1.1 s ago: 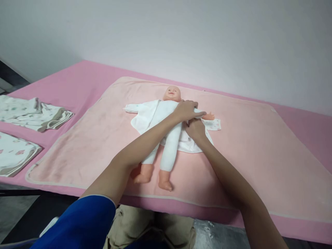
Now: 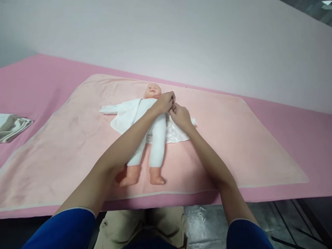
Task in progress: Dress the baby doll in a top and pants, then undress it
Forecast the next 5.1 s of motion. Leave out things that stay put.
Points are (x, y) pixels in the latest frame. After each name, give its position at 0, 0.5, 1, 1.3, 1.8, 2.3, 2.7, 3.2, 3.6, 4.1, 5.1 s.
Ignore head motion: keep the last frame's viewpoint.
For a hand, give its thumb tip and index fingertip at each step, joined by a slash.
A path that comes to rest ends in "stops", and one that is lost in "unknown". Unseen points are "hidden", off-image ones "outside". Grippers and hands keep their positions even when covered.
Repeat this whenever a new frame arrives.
left hand: (170, 101)/(174, 103) (120, 122)/(113, 122) (133, 137)/(131, 127) (134, 137)/(133, 132) (130, 144)/(132, 139) (148, 101)/(149, 100) (143, 105)/(146, 98) (137, 114)/(131, 108) (107, 112)/(114, 106) (131, 102)/(135, 103) (132, 147)/(138, 129)
right hand: (173, 109)/(174, 112) (182, 134)/(188, 137) (161, 145)/(163, 136) (166, 142)/(168, 139) (153, 143)/(150, 134) (154, 122)/(155, 120) (165, 108)/(164, 106) (181, 118)/(182, 113) (194, 123)/(193, 116) (176, 120)/(174, 105) (170, 151)/(172, 138)

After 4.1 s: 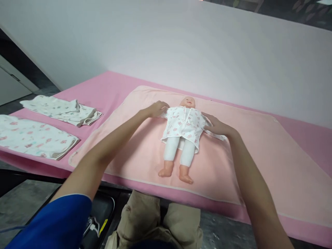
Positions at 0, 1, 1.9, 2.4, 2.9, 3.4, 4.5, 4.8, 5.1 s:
left hand: (167, 107)/(168, 108) (165, 143)/(171, 130) (182, 144)/(180, 137) (183, 140)/(182, 136) (163, 121)/(162, 124) (168, 115)/(166, 110) (178, 106)/(177, 111) (177, 115)/(179, 112) (172, 119)/(178, 111)
right hand: (202, 127)/(201, 113) (195, 153)/(198, 141) (190, 146)/(192, 143) (193, 146)/(193, 145) (217, 135)/(219, 144) (212, 131)/(216, 126) (203, 113)/(201, 113) (198, 120)/(195, 114) (198, 122)/(196, 115)

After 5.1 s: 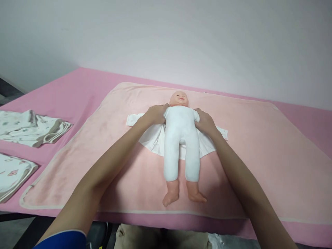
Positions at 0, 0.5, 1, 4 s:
baby doll: (182, 133) (184, 129) (175, 160) (175, 160)
white baby pants with pink print: (13, 173) (13, 173) (13, 173) outside
left hand: (163, 121)/(169, 110) (168, 116)/(169, 106) (169, 144)/(172, 129) unknown
right hand: (194, 121)/(192, 112) (197, 117)/(196, 109) (194, 146)/(192, 131) unknown

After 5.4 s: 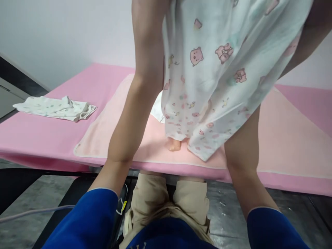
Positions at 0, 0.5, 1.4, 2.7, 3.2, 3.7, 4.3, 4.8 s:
white baby pants with pink print: (218, 73) (209, 86) (199, 88) (206, 66) (205, 61) (206, 63) (189, 127) (182, 146)
left hand: outside (212, 40)/(199, 58) (208, 30)/(196, 60) (208, 45)/(204, 60) unknown

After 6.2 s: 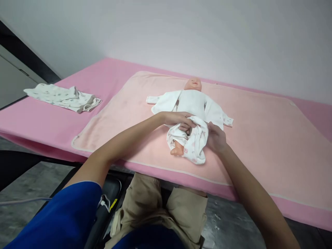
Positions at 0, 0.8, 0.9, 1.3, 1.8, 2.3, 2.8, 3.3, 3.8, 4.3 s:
white baby pants with pink print: (190, 138) (185, 136) (185, 136) (189, 136) (190, 138) (196, 142) (191, 143) (190, 145) (194, 140) (193, 139)
left hand: (198, 131)/(195, 129) (195, 125)/(192, 127) (195, 125)/(192, 127) (190, 133)/(188, 133) (194, 133)/(193, 131) (195, 134)/(201, 133) (185, 142)/(190, 139) (193, 135)/(195, 133) (191, 137)/(196, 136) (187, 142)/(189, 139)
right hand: (204, 122)/(195, 127) (192, 144)/(186, 135) (191, 144)/(184, 133) (197, 125)/(188, 128) (194, 142)/(194, 145) (198, 124)/(190, 130) (194, 147)/(196, 143) (196, 147)/(190, 142) (200, 128)/(193, 132) (198, 139)/(194, 140)

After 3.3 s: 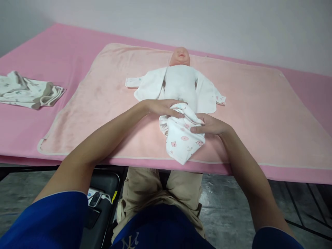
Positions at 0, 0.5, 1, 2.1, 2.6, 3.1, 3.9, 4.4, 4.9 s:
white baby pants with pink print: (183, 131) (187, 125) (186, 124) (182, 128) (184, 133) (190, 138) (195, 139) (192, 134) (194, 131)
left hand: (185, 120)/(188, 117) (183, 122)/(188, 120) (180, 129)/(181, 124) (179, 135)/(178, 128) unknown
right hand: (189, 133)/(183, 128) (192, 112)/(185, 116) (191, 124)/(187, 125) (190, 132)/(185, 122) (183, 139)/(189, 125) (195, 146)/(199, 142) (205, 142)/(203, 139) (199, 137)/(198, 132) (202, 136)/(201, 126)

